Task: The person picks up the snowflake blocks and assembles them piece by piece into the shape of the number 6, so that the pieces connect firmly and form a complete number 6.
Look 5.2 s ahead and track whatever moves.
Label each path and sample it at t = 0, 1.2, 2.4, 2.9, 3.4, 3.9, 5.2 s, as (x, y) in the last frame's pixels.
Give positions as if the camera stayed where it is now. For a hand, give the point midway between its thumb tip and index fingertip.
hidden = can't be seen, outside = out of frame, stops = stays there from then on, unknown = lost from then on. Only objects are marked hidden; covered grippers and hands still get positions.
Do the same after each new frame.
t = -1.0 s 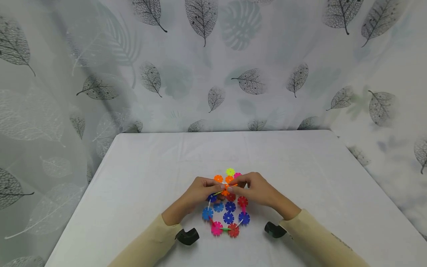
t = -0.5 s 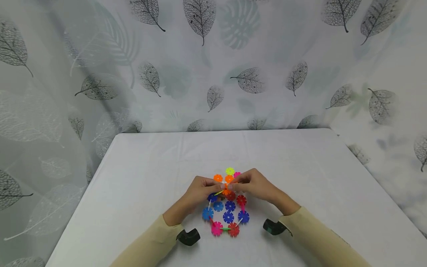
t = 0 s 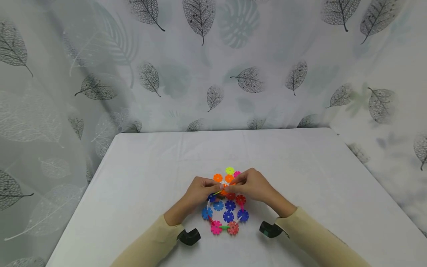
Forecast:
right hand: (230, 189) (231, 190) (241, 181) (232, 187) (230, 188) (227, 188) (227, 189)

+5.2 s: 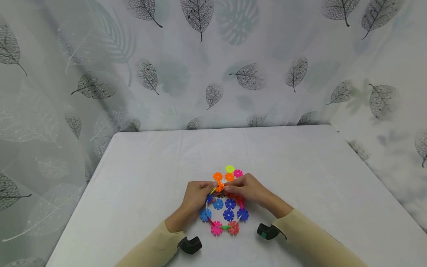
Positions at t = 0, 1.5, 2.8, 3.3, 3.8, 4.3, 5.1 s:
pink snowflake block: (238, 174) (238, 174) (234, 185) (232, 187) (232, 187) (231, 187) (228, 188)
right hand: (227, 188) (243, 168) (236, 184) (236, 184) (236, 184) (234, 184) (231, 185)

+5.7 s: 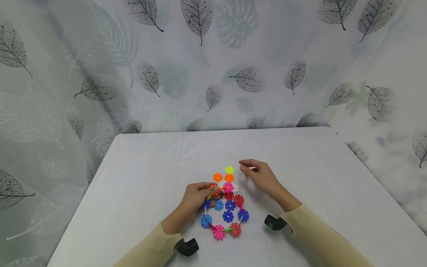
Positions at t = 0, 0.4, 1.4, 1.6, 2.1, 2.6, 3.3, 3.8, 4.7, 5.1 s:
right hand: (241, 166) (246, 162) (238, 186) (240, 186) (238, 190) (237, 193) (236, 192) (232, 193) (238, 202) (241, 203)

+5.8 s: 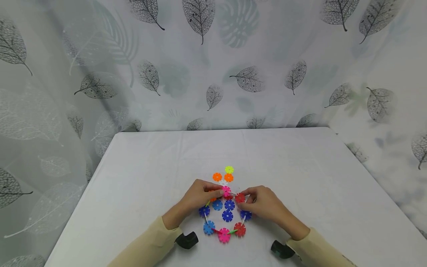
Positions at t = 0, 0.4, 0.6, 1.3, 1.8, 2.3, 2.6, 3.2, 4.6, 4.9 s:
multicolored snowflake block ring: (225, 214) (226, 215) (226, 216) (227, 216) (238, 206) (236, 208) (228, 216) (222, 232) (223, 237) (223, 237)
orange snowflake block: hidden hidden hidden hidden (234, 186) (239, 188) (235, 196) (236, 214) (237, 221) (237, 221)
pink snowflake block: (226, 191) (227, 193) (226, 193) (228, 194) (242, 184) (246, 189) (242, 199) (242, 220) (242, 227) (242, 227)
white snowflake block: (233, 195) (234, 196) (234, 196) (235, 197) (249, 188) (252, 196) (246, 207) (243, 229) (243, 238) (243, 238)
left hand: (226, 192) (227, 193) (226, 194) (227, 192) (219, 182) (222, 201) (218, 202) (215, 212) (212, 216) (211, 218)
right hand: (240, 202) (241, 203) (240, 201) (239, 202) (252, 196) (253, 203) (248, 216) (247, 242) (236, 188) (229, 194)

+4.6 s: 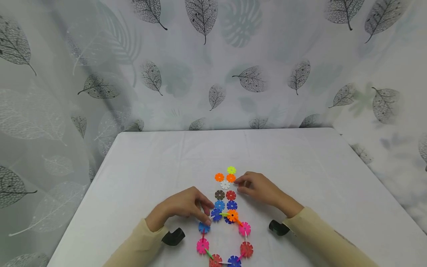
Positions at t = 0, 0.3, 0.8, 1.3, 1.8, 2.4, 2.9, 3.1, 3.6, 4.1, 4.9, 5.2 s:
red snowflake block: (231, 195) (230, 195) (232, 195) (227, 200) (227, 205) (225, 205) (224, 204) (225, 203) (222, 205) (222, 206) (219, 208) (217, 209)
left hand: (214, 217) (213, 219) (214, 219) (215, 217) (215, 217) (216, 216) (217, 212) (216, 212) (216, 214) (215, 215) (210, 221) (207, 224)
right hand: (238, 188) (232, 195) (234, 193) (231, 201) (230, 205) (229, 205) (228, 203) (228, 204) (226, 205) (232, 195) (234, 207) (233, 207)

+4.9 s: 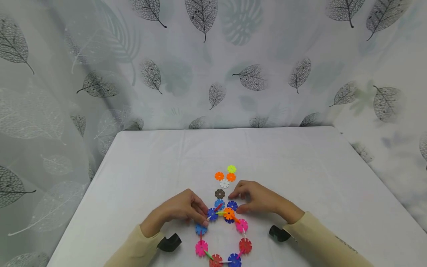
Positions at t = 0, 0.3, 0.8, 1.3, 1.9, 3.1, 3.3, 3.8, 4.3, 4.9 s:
dark blue snowflake block: (232, 205) (232, 205) (233, 203) (232, 196) (224, 200) (221, 203) (221, 203) (221, 203) stops
right hand: (234, 206) (233, 206) (234, 204) (234, 194) (226, 198) (225, 202) (225, 203) (225, 203) (224, 203) (232, 178)

